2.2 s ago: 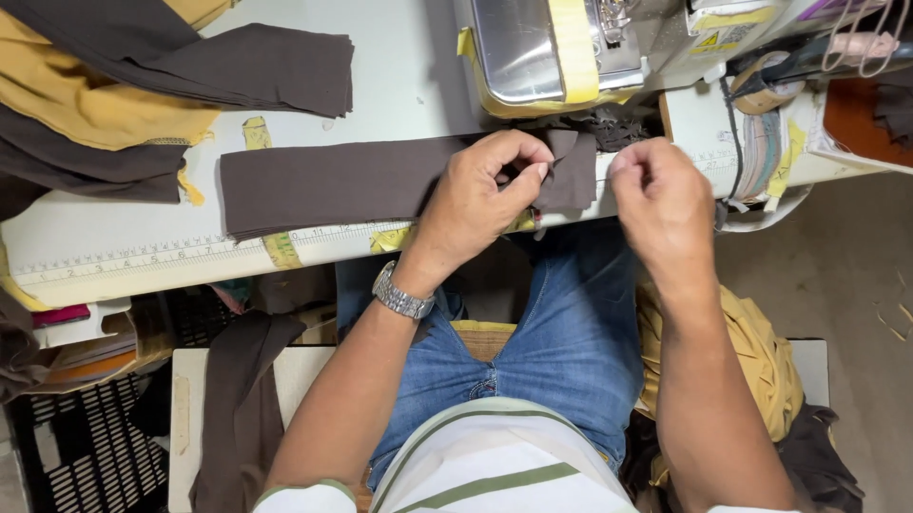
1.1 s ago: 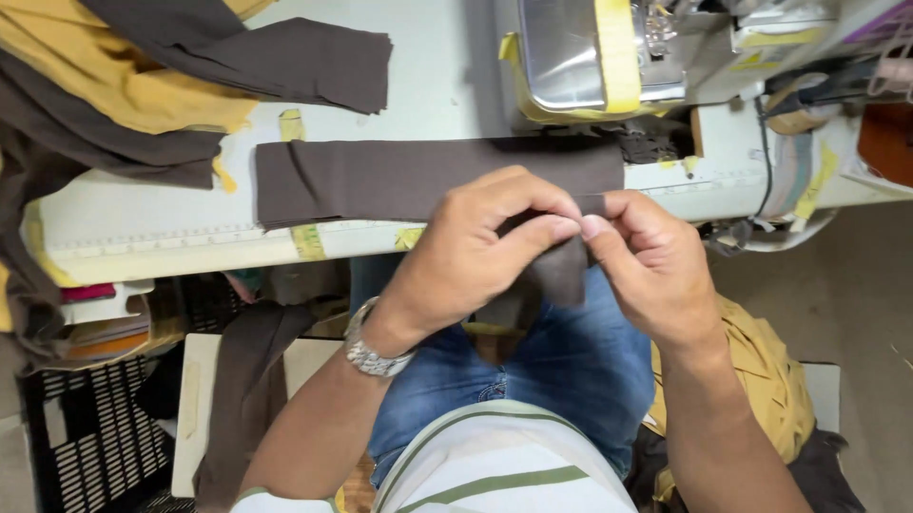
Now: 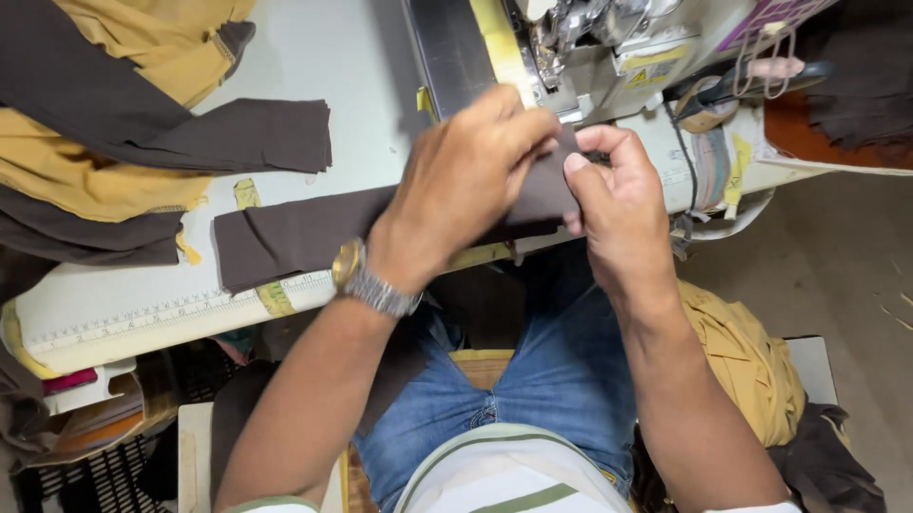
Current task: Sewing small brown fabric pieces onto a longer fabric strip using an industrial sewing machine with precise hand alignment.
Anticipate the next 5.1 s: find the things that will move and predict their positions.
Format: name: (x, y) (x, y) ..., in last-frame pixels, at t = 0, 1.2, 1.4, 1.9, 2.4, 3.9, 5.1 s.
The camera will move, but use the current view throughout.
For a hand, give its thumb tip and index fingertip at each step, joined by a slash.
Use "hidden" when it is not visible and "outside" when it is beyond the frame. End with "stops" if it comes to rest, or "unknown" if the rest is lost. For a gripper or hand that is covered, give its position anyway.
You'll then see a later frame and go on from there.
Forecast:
brown fabric strip: (542, 192) (398, 33) (290, 282) (391, 379) stops
brown fabric strip: (342, 232) (342, 232) (342, 232) (342, 232) (389, 219) (558, 303) (490, 282)
left hand: (546, 142)/(544, 136) (315, 18)/(318, 44) (288, 204)/(294, 220) (495, 276)/(498, 267) (539, 210)/(541, 202) (337, 353)/(347, 335) (514, 267)/(503, 243)
right hand: (569, 163)/(571, 154) (609, 151)/(620, 146) (639, 201)/(648, 198) (601, 203)/(602, 205) (568, 198)/(561, 199) (785, 235)/(801, 214) (524, 273)/(508, 269)

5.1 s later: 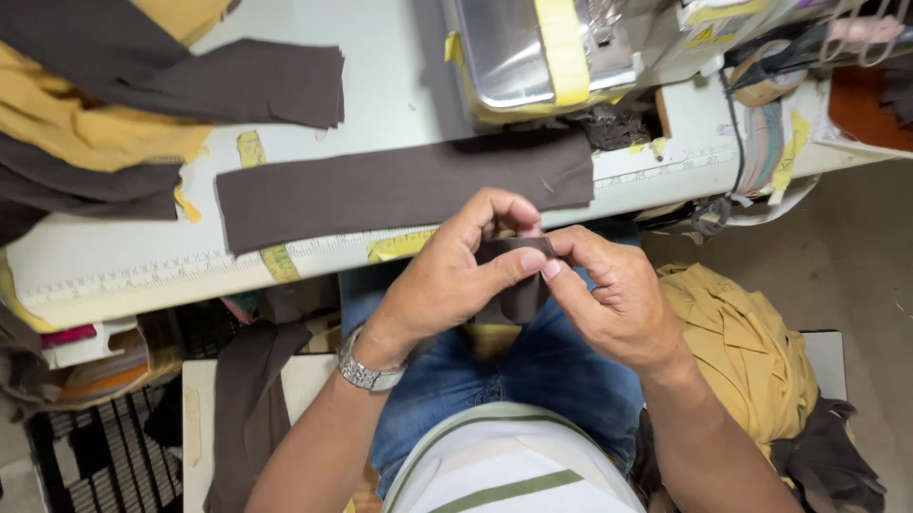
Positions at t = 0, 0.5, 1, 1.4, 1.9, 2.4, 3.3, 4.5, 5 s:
brown fabric strip: (518, 274) (617, 108) (569, 21) (470, 225) (404, 360) stops
brown fabric strip: (405, 188) (405, 188) (405, 188) (405, 188) (405, 188) (401, 188) (399, 188) (494, 260) (520, 270)
left hand: (538, 253)/(528, 225) (591, 47)/(578, 52) outside unknown
right hand: (548, 259)/(530, 253) (620, 107)/(635, 95) (609, 67)/(629, 85) (641, 106)/(653, 105) (651, 185)/(660, 179) (655, 172)/(650, 167) (604, 160)/(602, 151) (551, 204)/(558, 224) (554, 239)/(536, 236)

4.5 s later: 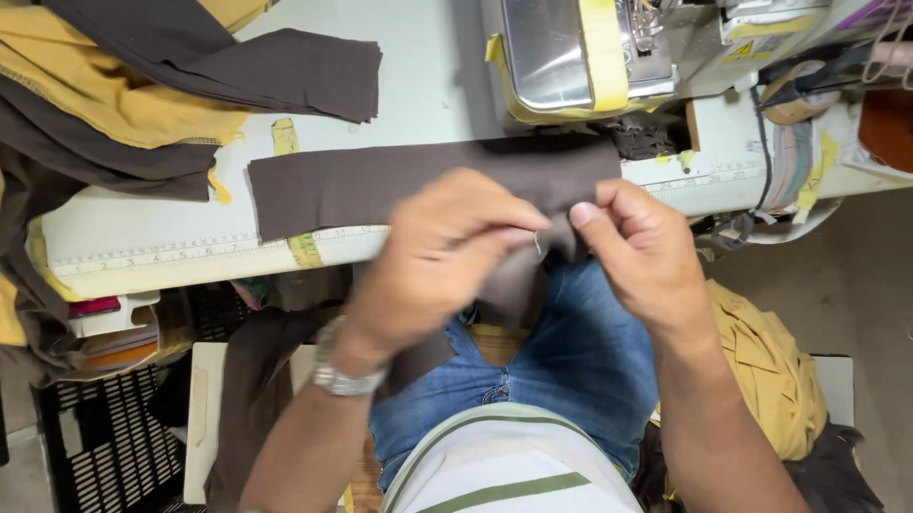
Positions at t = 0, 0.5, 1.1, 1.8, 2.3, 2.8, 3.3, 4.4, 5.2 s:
brown fabric strip: (525, 256) (547, 269) (616, 172) (596, 47) outside (408, 353) hidden (429, 356) (429, 356)
brown fabric strip: (378, 185) (378, 185) (378, 185) (378, 185) (378, 185) (378, 185) (426, 185) (439, 219) (540, 261)
left hand: (468, 205)/(481, 199) (577, 229)/(557, 234) (645, 112)/(635, 114) outside outside (413, 317)/(413, 304) (589, 177)/(594, 171) (319, 184)/(324, 168) (564, 231)/(561, 209)
right hand: (581, 206)/(586, 226) (582, 241)/(564, 237) (651, 139)/(660, 129) (655, 70)/(674, 90) (688, 128)/(700, 125) (679, 214)/(682, 211) (672, 197)/(673, 198) (595, 203)/(599, 208) (573, 252)/(555, 235)

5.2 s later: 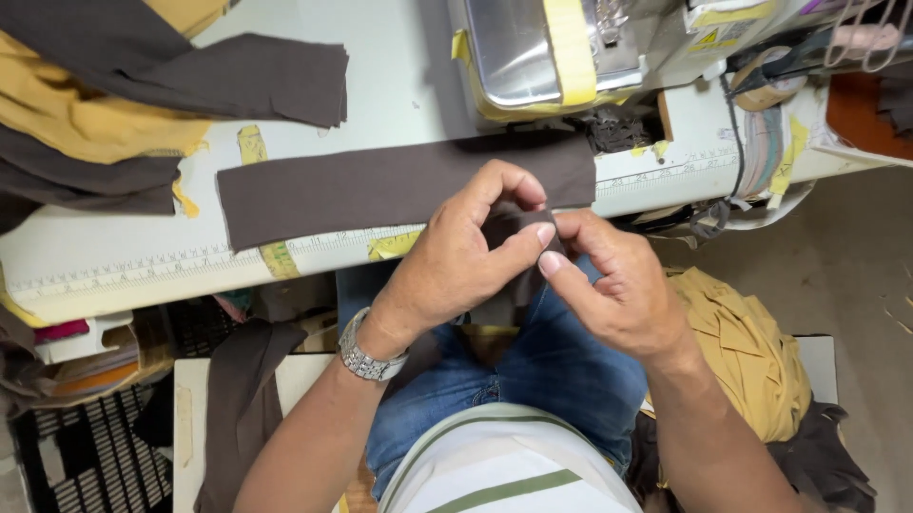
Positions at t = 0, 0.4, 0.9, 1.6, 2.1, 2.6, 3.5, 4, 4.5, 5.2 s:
brown fabric strip: (516, 264) (585, 134) (552, 80) (338, 182) (372, 285) (394, 353) stops
brown fabric strip: (399, 188) (399, 188) (399, 188) (399, 188) (399, 188) (402, 179) (456, 163) (447, 207) (545, 253) (563, 252)
left hand: (542, 231)/(537, 209) (612, 79)/(604, 77) (591, 11)/(572, 4) (349, 100)/(336, 121) (512, 273)/(517, 267) (572, 170)/(568, 175) (373, 202)/(379, 121) (326, 199)/(335, 181) (558, 224)/(541, 231) (552, 212)/(554, 193)
right hand: (552, 251)/(534, 235) (628, 114)/(633, 106) (619, 72)/(639, 79) (686, 190)/(691, 180) (623, 178)/(622, 174) (666, 179)/(660, 177) (578, 139)/(559, 149) (570, 188)/(582, 208) (575, 229)/(553, 222) (586, 212)/(566, 211)

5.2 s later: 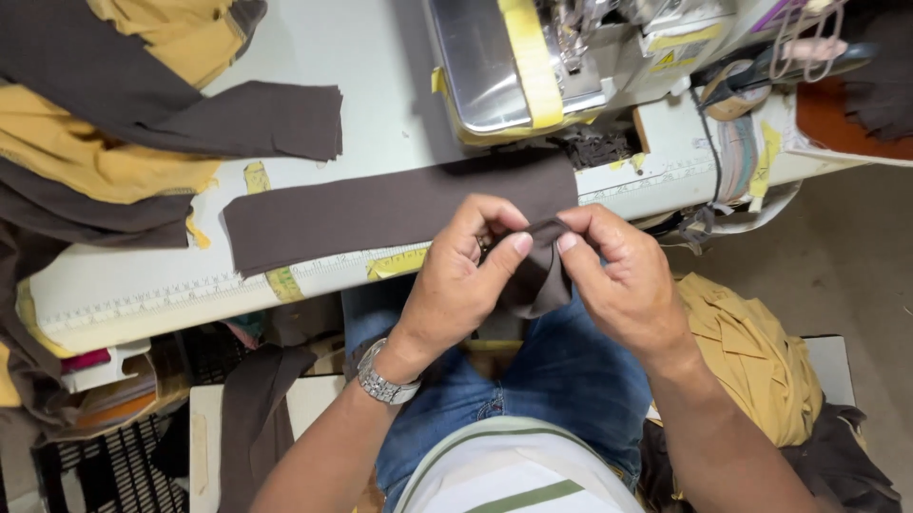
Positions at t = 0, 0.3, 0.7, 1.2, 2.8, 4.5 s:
brown fabric strip: (535, 271) (560, 177) (545, 124) (566, 93) (414, 44) (378, 378)
stack of brown fabric strips: (178, 117) (178, 117) (178, 117) (178, 117) (178, 117) (253, 203)
left hand: (530, 233)/(530, 215) (566, 117)/(552, 120) (552, 62)/(538, 60) (590, 138)/(584, 137) (356, 38)/(357, 58) unknown
right hand: (564, 231)/(547, 230) (591, 141)/(595, 130) (585, 118)/(599, 107) (603, 131)/(610, 110) (654, 174)/(661, 170) (516, 259)/(515, 242)

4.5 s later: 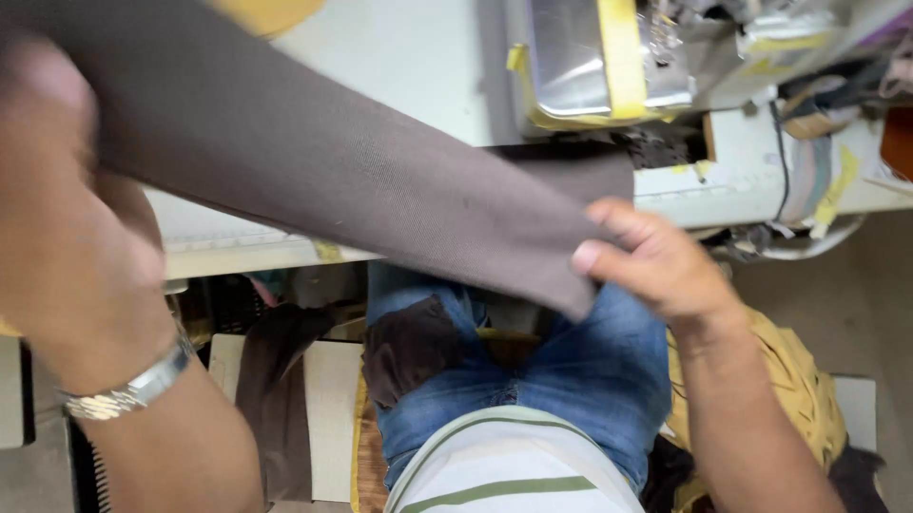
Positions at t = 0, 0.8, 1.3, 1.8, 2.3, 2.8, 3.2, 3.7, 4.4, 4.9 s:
stack of brown fabric strips: (321, 157) (458, 188) stops
brown fabric strip: hidden hidden (485, 181) (448, 214) (659, 276) (648, 293) (574, 281) (571, 279) (573, 260) (554, 255)
right hand: (568, 251)/(568, 234) (721, 192)/(723, 177) (639, 177)/(663, 208) (647, 190)/(657, 216) (716, 238)/(709, 223) outside (608, 239)/(597, 240) (601, 247)/(589, 242) (603, 282)/(609, 234) (595, 263)/(590, 252)

